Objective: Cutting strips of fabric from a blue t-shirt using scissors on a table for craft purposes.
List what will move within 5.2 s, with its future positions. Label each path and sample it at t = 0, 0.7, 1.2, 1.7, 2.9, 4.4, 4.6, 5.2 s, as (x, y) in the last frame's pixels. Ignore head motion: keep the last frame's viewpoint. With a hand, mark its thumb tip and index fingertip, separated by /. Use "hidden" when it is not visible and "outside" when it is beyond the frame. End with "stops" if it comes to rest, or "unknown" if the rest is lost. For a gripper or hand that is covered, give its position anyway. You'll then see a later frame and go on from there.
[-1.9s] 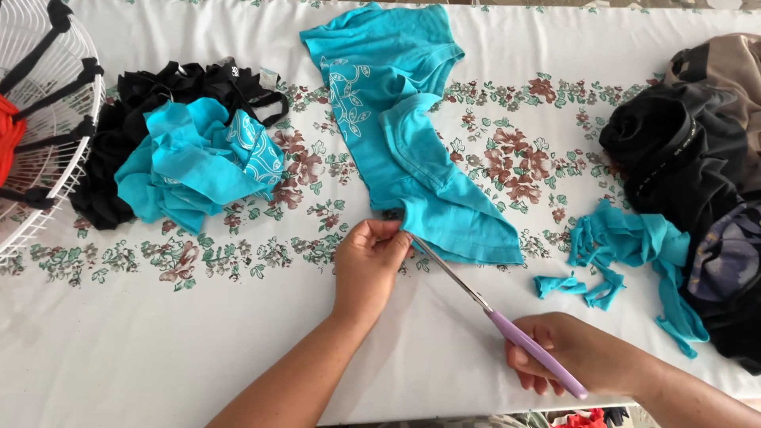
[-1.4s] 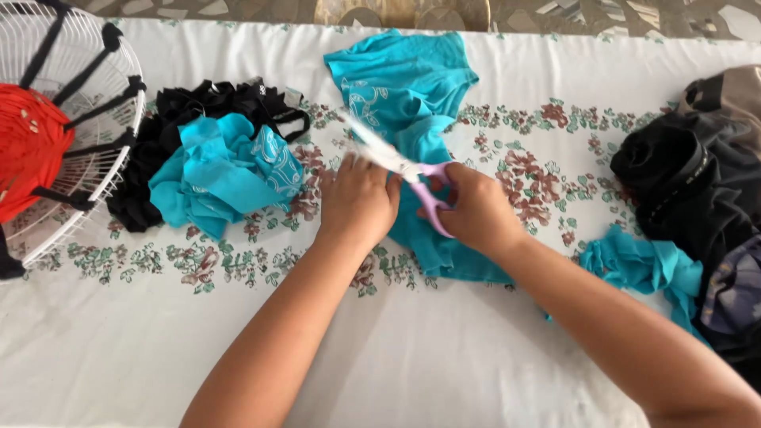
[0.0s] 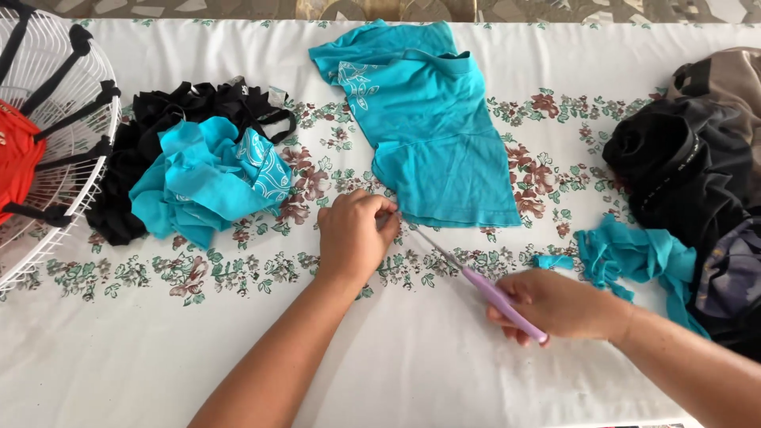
purple-handled scissors: (468, 273) (464, 276) (451, 264) (444, 253) (445, 220) (410, 185) (406, 184) (444, 180)
left hand: (398, 221)/(390, 215) (398, 208)/(392, 209) (401, 212)/(396, 213) (404, 214)/(401, 218) (410, 217)/(402, 220) (417, 227)/(406, 225) (417, 227)/(406, 227) (396, 230)/(403, 218)
right hand: (493, 311)/(503, 326) (482, 305)/(483, 343) (468, 292)/(464, 327) (453, 273)/(464, 312) (465, 227)/(470, 272) (421, 187)/(434, 230) (419, 192)/(436, 224) (445, 221)/(471, 227)

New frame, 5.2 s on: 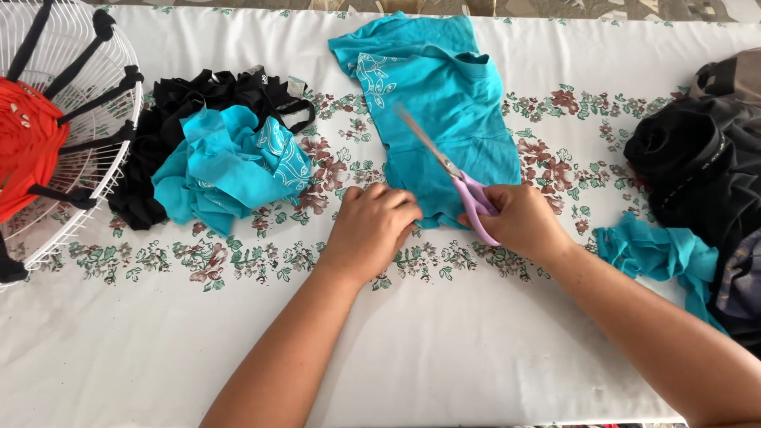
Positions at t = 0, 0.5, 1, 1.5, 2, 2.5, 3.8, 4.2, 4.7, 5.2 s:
purple-handled scissors: (459, 178) (464, 177) (475, 294) (450, 282) (444, 276) (434, 253) (419, 226) (413, 224) (570, 179) (497, 175)
blue t-shirt: (438, 121) (436, 125) (448, 127) (458, 126) (453, 126) (453, 128) (445, 128) (441, 133) (441, 133) (447, 136)
small blue fabric scrap: hidden hidden hidden hidden hidden hidden (383, 180) (391, 206) (499, 197) (499, 197)
left hand: (409, 227)/(418, 215) (396, 230)/(399, 229) (397, 219)/(389, 234) (398, 213)/(390, 223) (396, 214)/(389, 224) (401, 222)/(381, 208) (402, 231)/(390, 202) (397, 227)/(392, 220) (378, 213)/(398, 202) (421, 221)/(407, 232)
right hand: (459, 220)/(485, 227) (461, 218)/(488, 232) (502, 309)/(497, 358) (468, 291)/(453, 344) (458, 285)/(455, 333) (445, 261)/(439, 310) (424, 227)/(425, 276) (421, 237)/(430, 273) (520, 223)/(546, 208) (504, 210)/(513, 207)

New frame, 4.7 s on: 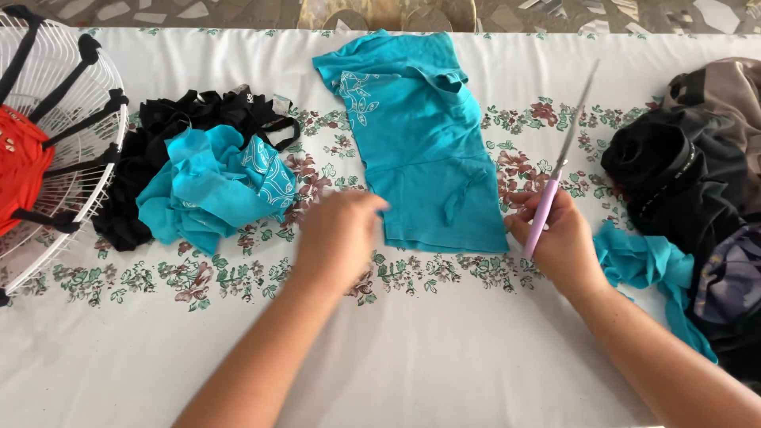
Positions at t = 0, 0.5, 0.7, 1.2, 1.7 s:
purple-handled scissors: (553, 181) (484, 178) (524, 183) (496, 220) (523, 191)
blue t-shirt: (421, 143) (433, 140) (432, 139) (430, 156) (434, 154)
left hand: (366, 216)/(385, 205) (409, 224)/(397, 235) (380, 218)/(374, 212) (358, 213)/(359, 219) (430, 188)/(414, 150)
right hand: (506, 225)/(531, 210) (491, 212)/(500, 209) (517, 220)/(506, 248) (495, 261)/(511, 258) (530, 214)/(542, 211)

